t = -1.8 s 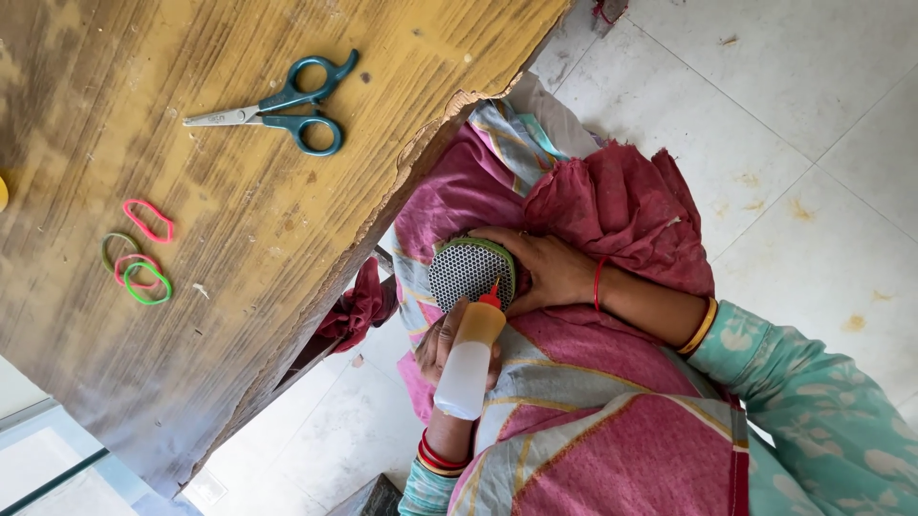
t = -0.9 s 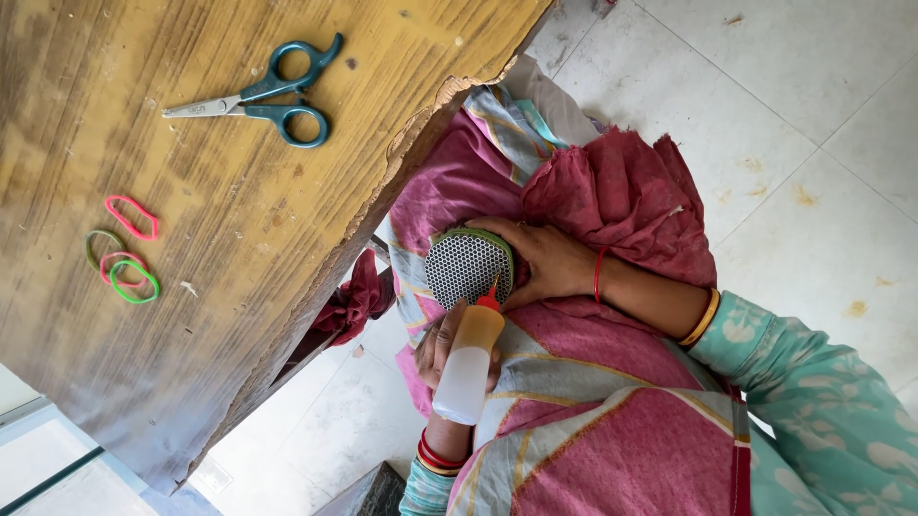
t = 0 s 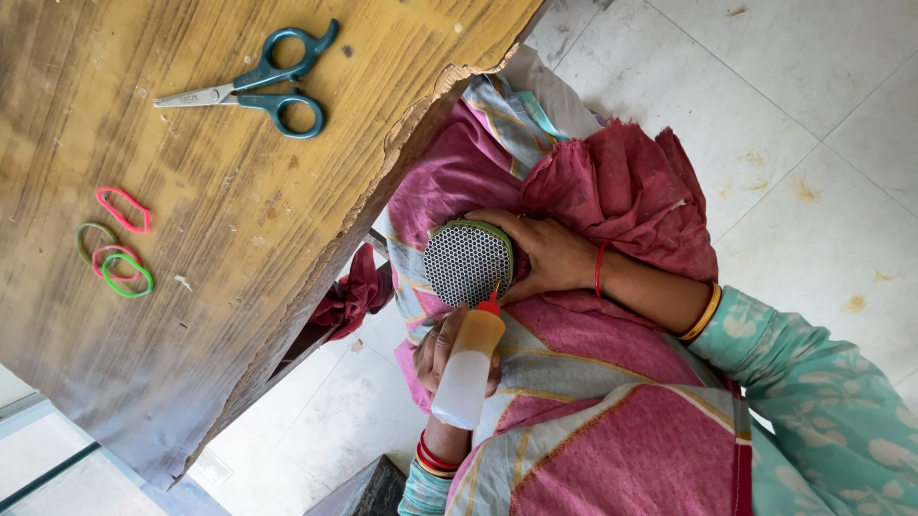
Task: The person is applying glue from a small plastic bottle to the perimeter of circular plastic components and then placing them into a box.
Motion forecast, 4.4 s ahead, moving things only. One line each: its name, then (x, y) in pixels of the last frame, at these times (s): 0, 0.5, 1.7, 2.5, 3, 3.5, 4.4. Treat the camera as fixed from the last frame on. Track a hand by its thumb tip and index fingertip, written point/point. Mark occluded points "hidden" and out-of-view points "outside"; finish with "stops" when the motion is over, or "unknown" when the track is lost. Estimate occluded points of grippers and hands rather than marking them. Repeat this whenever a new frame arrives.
plastic glue bottle with red nozzle: (469, 365) (470, 366) (471, 374) (472, 376) (424, 340) (441, 324) (447, 328)
left hand: (495, 343)/(461, 306) (496, 346)/(462, 311) (499, 352)/(461, 316) (499, 354)/(461, 319) (454, 336)/(426, 306) (468, 306)/(443, 271) (471, 311)/(449, 280)

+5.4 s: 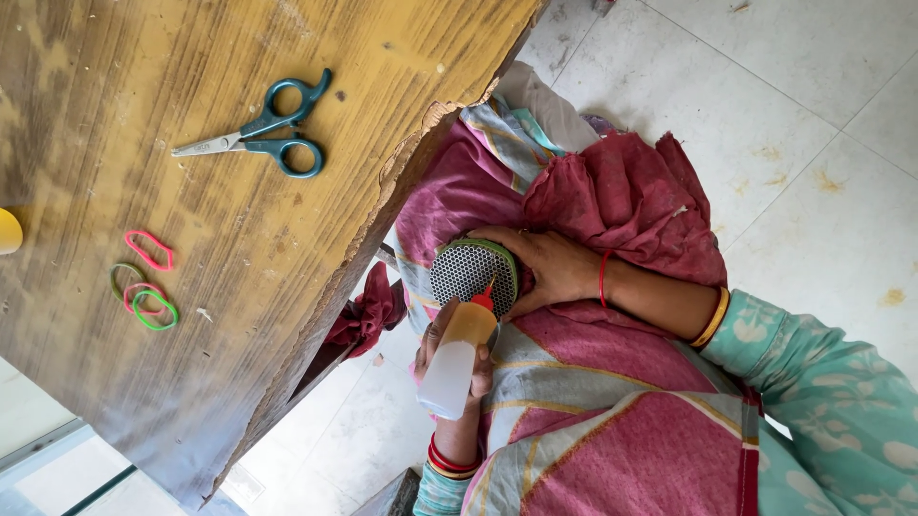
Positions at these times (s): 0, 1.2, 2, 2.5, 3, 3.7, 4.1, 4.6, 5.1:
plastic glue bottle with red nozzle: (456, 358) (461, 363) (463, 371) (465, 376) (465, 380) (463, 387) (465, 392) (457, 397) (433, 343)
left hand: (482, 338)/(456, 306) (484, 344)/(458, 313) (489, 352)/(457, 318) (490, 355)/(457, 322) (490, 357)/(461, 327) (492, 366)/(460, 331) (494, 370)/(458, 333) (486, 378)/(455, 338) (459, 336)/(431, 297)

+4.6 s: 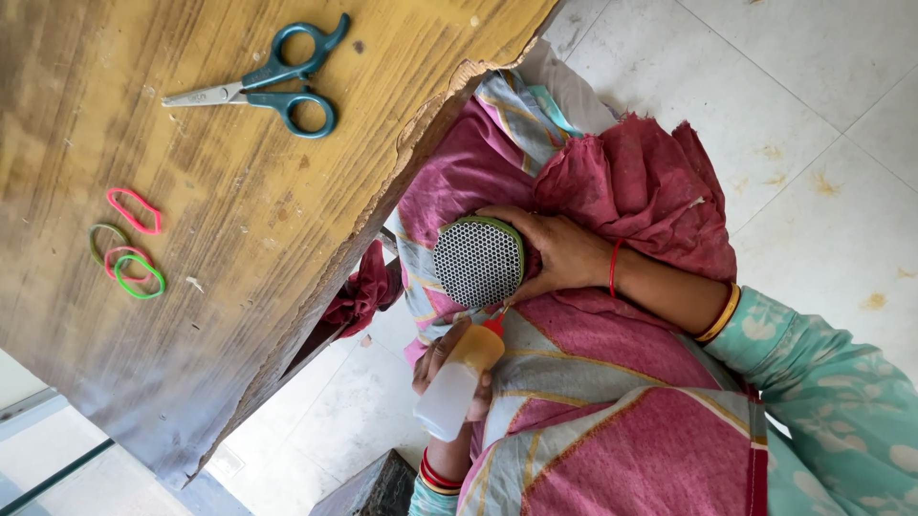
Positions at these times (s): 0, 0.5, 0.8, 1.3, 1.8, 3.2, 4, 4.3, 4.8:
plastic glue bottle with red nozzle: (458, 380) (437, 324) (444, 319) (452, 325) (456, 330) (458, 337) (461, 345) (459, 351) (460, 355)
left hand: (489, 362)/(458, 321) (465, 318)/(435, 277) (475, 308)/(444, 268) (478, 309)/(454, 275) (481, 311)/(457, 281) (483, 317)/(459, 289) (488, 328)/(456, 291) (490, 330)/(459, 296) (490, 336)/(457, 298)

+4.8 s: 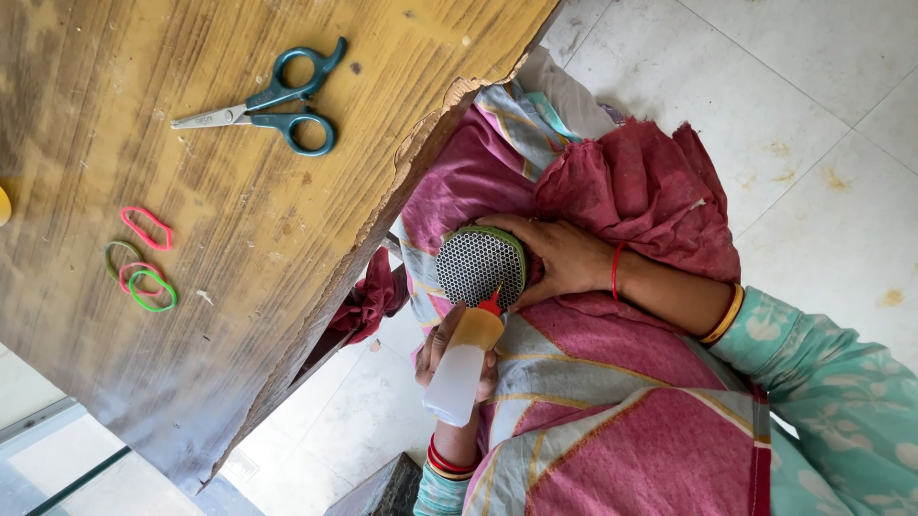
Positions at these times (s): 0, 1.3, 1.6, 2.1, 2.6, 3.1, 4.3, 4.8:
plastic glue bottle with red nozzle: (463, 364) (464, 371) (465, 368) (466, 373) (467, 377) (459, 386) (461, 342) (461, 343)
left hand: (493, 344)/(459, 307) (489, 347)/(465, 317) (491, 349)/(465, 317) (492, 351)/(465, 320) (495, 358)/(460, 320) (489, 367)/(460, 328) (483, 317)/(458, 290) (482, 317)/(450, 287)

